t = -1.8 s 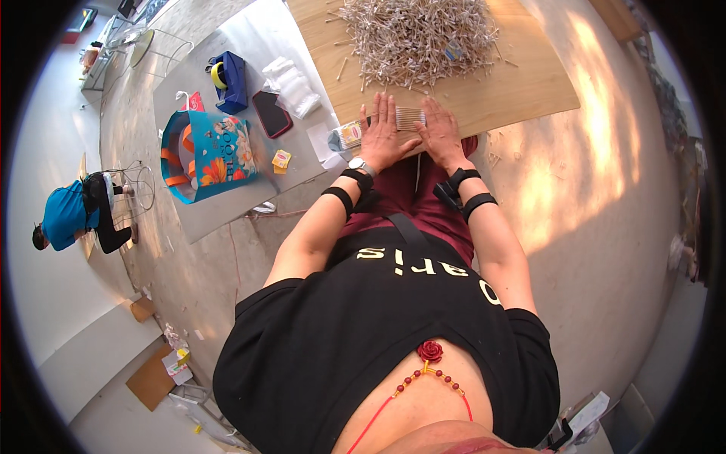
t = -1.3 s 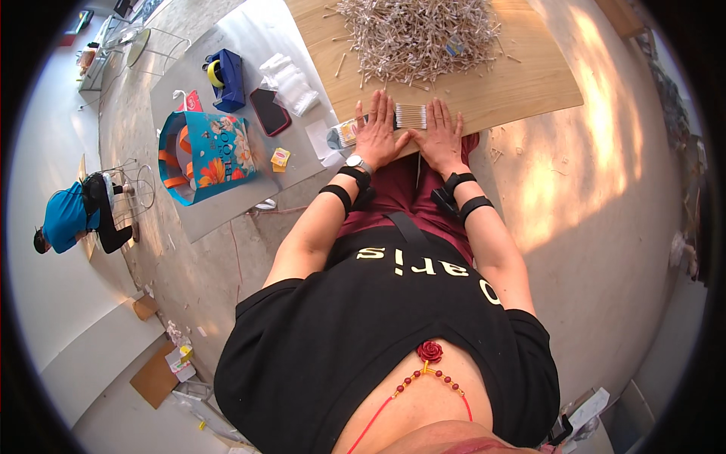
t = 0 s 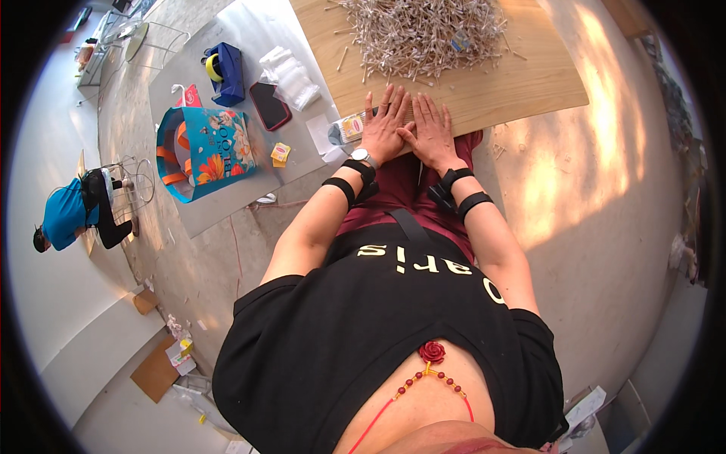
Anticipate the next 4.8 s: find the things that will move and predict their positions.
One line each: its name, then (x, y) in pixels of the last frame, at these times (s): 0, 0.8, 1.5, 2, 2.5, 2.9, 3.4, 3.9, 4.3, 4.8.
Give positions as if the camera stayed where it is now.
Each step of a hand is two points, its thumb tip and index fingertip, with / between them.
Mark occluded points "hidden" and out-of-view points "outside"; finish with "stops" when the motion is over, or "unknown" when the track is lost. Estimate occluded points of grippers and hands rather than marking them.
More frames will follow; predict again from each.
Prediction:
left hand: (413, 125)/(407, 94) (412, 127)/(407, 97) (413, 128)/(407, 97) (397, 129)/(390, 99) (396, 127)/(392, 123) (397, 126)/(393, 123) (404, 129)/(389, 96) (409, 133)/(396, 98) (409, 133)/(395, 97) (346, 143)/(325, 120)

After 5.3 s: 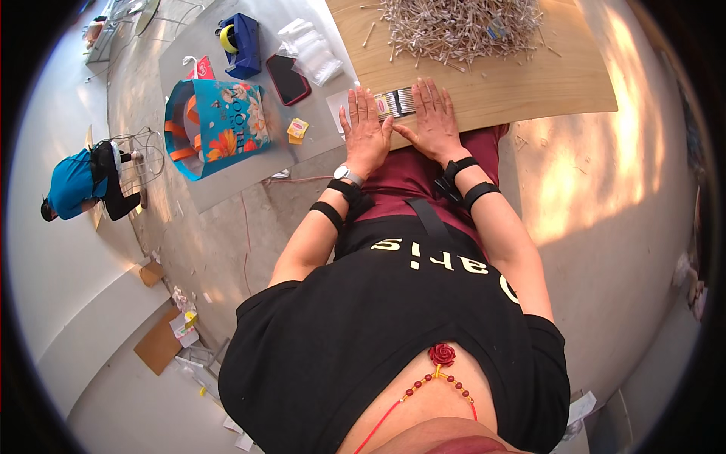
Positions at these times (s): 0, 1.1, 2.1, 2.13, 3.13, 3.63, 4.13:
row of cotton swabs: (414, 100) (409, 99) (397, 103) stops
right hand: (394, 127)/(415, 84) (401, 123)/(415, 85) (393, 122)/(397, 88) (394, 122)/(397, 88) (386, 124)/(384, 90) (394, 123)/(407, 83) (389, 127)/(398, 89)

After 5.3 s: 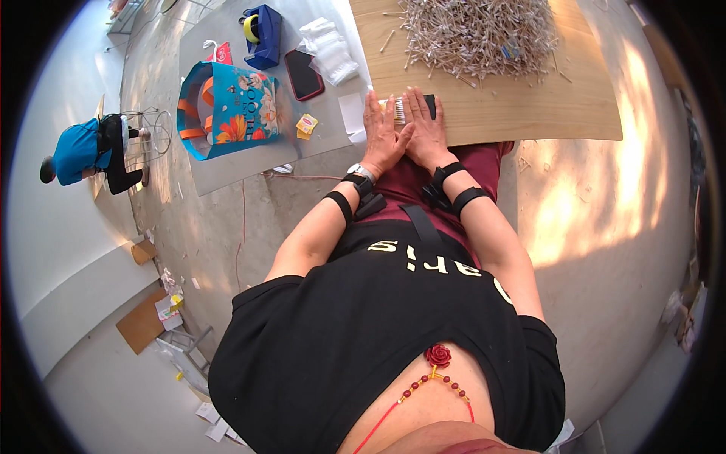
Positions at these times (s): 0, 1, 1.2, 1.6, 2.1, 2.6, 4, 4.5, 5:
right hand: (392, 130)/(405, 95) (392, 137)/(413, 97) (390, 137)/(409, 96) (396, 130)/(410, 97) (410, 128)/(413, 123) (408, 128)/(411, 122) (410, 125)/(411, 120) (409, 122)/(412, 118) (406, 129)/(418, 101)

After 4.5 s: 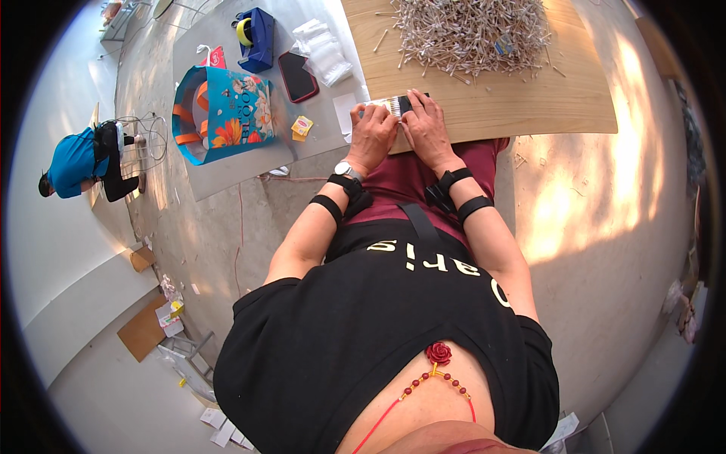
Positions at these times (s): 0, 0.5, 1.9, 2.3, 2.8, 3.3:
left hand: (397, 125)/(394, 121) (396, 127)/(375, 94) (394, 133)/(358, 99) (392, 131)/(357, 98) (393, 131)/(359, 97) (376, 119)/(342, 90)
right hand: (405, 121)/(407, 117) (401, 128)/(412, 99) (382, 138)/(400, 93) (380, 134)/(401, 92) (380, 133)/(398, 92) (389, 130)/(402, 94)

